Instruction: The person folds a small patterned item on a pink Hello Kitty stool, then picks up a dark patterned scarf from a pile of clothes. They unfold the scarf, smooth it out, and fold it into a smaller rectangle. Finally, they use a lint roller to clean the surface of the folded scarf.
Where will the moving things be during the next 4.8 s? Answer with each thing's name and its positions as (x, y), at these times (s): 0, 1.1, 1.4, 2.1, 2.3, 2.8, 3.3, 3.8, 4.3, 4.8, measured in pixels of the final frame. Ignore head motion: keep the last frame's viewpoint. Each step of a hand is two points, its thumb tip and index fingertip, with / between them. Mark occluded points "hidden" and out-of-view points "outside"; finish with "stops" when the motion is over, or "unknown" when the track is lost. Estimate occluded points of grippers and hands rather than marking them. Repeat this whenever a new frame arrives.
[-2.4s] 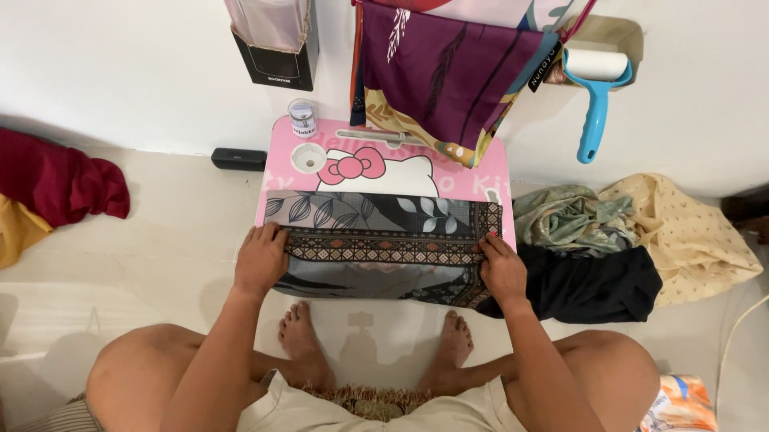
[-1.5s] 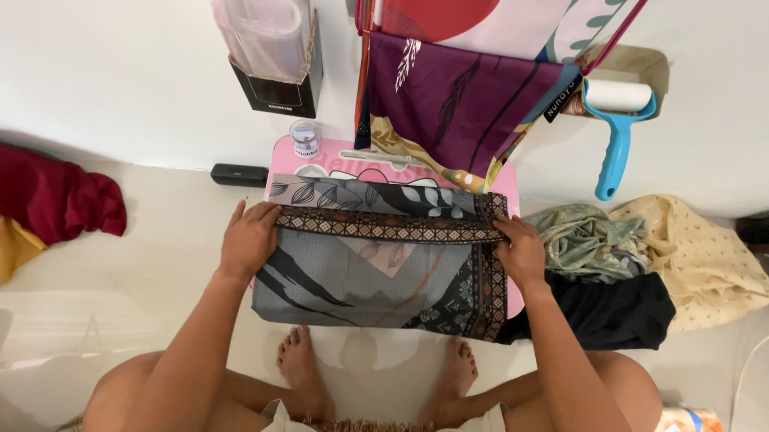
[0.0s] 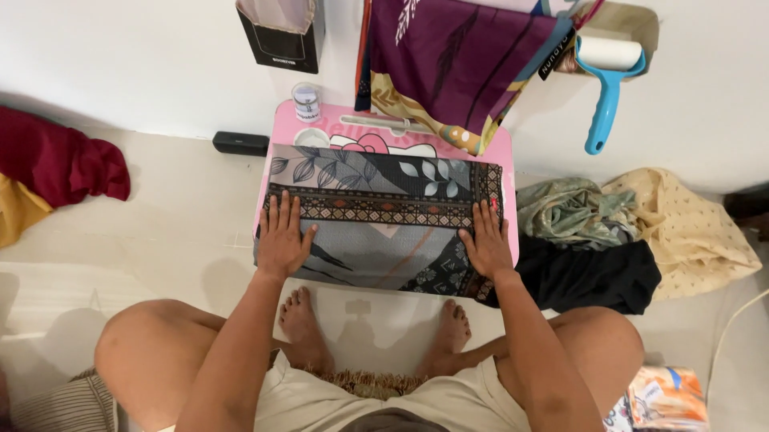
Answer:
blue lint roller: (608, 82) (608, 82) (608, 82) (608, 82) (608, 82) (621, 74) (450, 131) (439, 170) (427, 173) (290, 164)
left hand: (317, 225)/(297, 197) (328, 199)/(309, 173) (324, 179)/(308, 154) (309, 164)/(286, 139) (326, 153)/(303, 132) (361, 192)/(339, 153) (333, 171)/(317, 152) (345, 169)/(333, 147) (427, 293)/(434, 271) (422, 284)/(424, 254)
right hand: (459, 229)/(474, 205) (447, 213)/(468, 186) (421, 186)/(432, 163) (538, 186)/(563, 171) (619, 145)/(626, 147) (608, 109)/(619, 109) (477, 145)/(475, 129) (456, 171)/(456, 164) (447, 178)/(447, 168) (307, 168)/(308, 162)

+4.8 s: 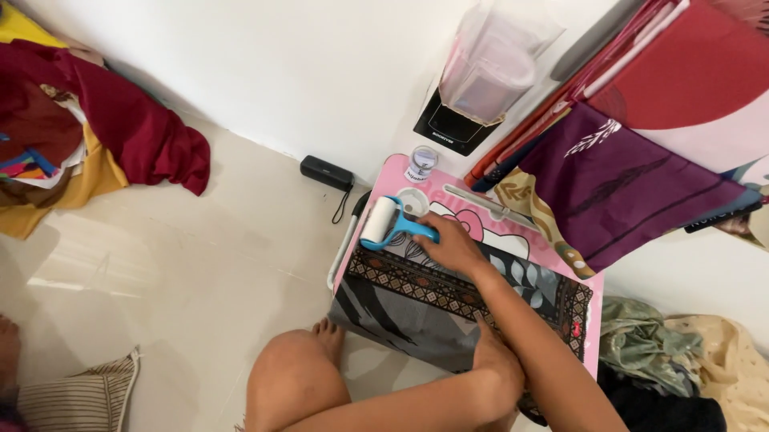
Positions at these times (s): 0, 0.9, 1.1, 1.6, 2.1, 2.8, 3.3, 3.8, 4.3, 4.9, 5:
blue lint roller: (394, 224) (546, 279) (558, 294) (420, 237) (426, 249) (432, 249) (552, 286) (549, 290) (599, 309) (550, 311) (575, 321)
left hand: (511, 403)/(510, 363) (396, 278)/(389, 259) (391, 257)/(380, 238) (382, 210)/(366, 198) (374, 208)/(360, 200) (393, 237)/(388, 227) (374, 256)/(371, 247) (374, 258)/(369, 246) (380, 261)/(371, 245) stops
right hand: (417, 237)/(416, 229) (575, 294)/(567, 279) (587, 308)/(579, 293) (445, 252)/(441, 235) (449, 260)/(443, 244) (457, 260)/(452, 243) (582, 301)/(575, 287) (583, 305)/(576, 288) (630, 324)/(622, 308) (586, 330)/(577, 316) (607, 339)/(599, 324)

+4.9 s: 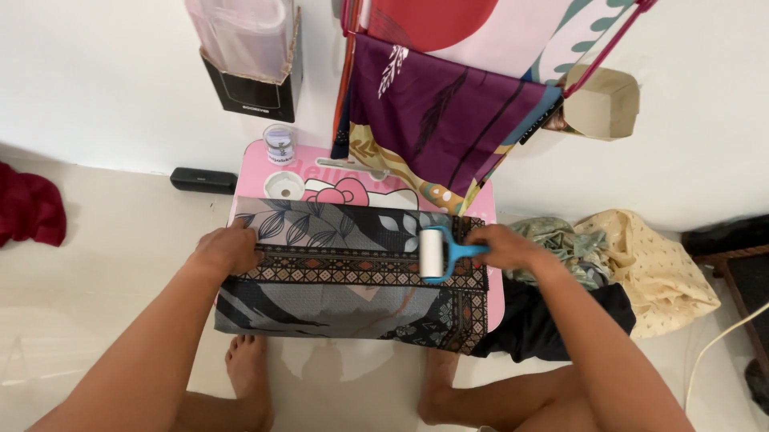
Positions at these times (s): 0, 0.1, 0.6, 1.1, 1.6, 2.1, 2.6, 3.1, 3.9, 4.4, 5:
blue lint roller: (447, 253) (472, 256) (358, 251) (260, 236) (342, 213) (481, 234) (327, 226) (272, 220) (288, 239) (274, 240) (463, 247)
left hand: (261, 255)/(249, 241) (261, 256)/(248, 241) (258, 221)/(246, 209) (261, 203)/(256, 193) (272, 248)/(270, 241) (254, 245)/(259, 242) (252, 209)/(248, 201) (259, 203)/(254, 194) (264, 199)/(258, 188) (263, 223)/(262, 213) (277, 258)/(273, 251)
right hand: (475, 261)/(466, 250) (496, 263)/(489, 251) (380, 259)/(376, 246) (259, 245)/(255, 231) (362, 215)/(357, 201) (506, 238)/(496, 226) (351, 231)/(344, 217) (299, 221)/(290, 206) (313, 245)/(306, 231) (296, 244)/(290, 229) (484, 251)/(475, 240)

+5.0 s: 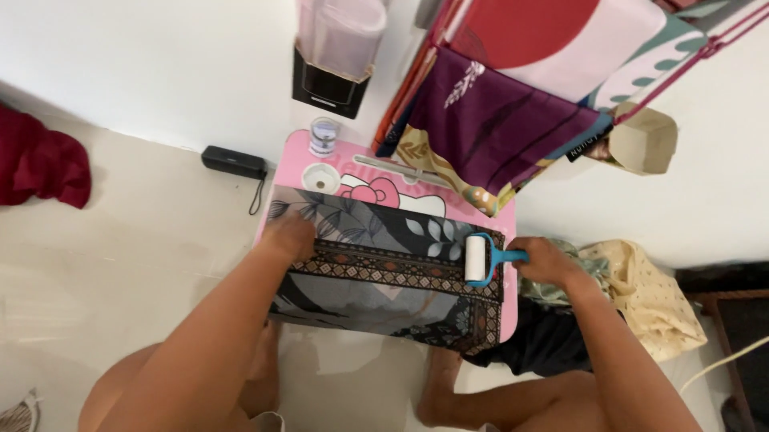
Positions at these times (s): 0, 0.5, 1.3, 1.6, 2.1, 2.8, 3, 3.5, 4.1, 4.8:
blue lint roller: (490, 258) (472, 238) (491, 279) (537, 292) (672, 174) (636, 179) stops
left hand: (309, 246)/(303, 239) (305, 248)/(298, 229) (289, 254)/(289, 224) (284, 252)/(281, 222) (278, 249)/(279, 224) (289, 256)/(279, 220) (284, 256)/(266, 223) (282, 262)/(260, 248) (265, 257)/(253, 253) (256, 258)/(250, 257)
right hand: (512, 264)/(503, 253) (497, 245)/(491, 234) (515, 294)/(513, 283) (569, 303)/(562, 291) (678, 211)/(683, 197) (626, 206)/(678, 200) (684, 233)/outside (523, 302)/(529, 293) (496, 301)/(502, 303) (502, 304)/(503, 308)

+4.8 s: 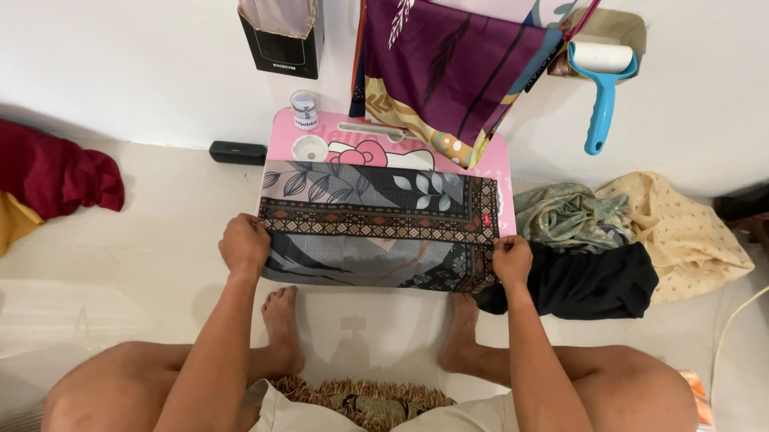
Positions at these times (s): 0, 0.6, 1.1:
left hand: (259, 223)/(255, 224) (290, 244)/(264, 244) (293, 287)/(278, 278)
right hand: (498, 240)/(500, 244) (539, 250)/(513, 259) (483, 262)/(486, 271)

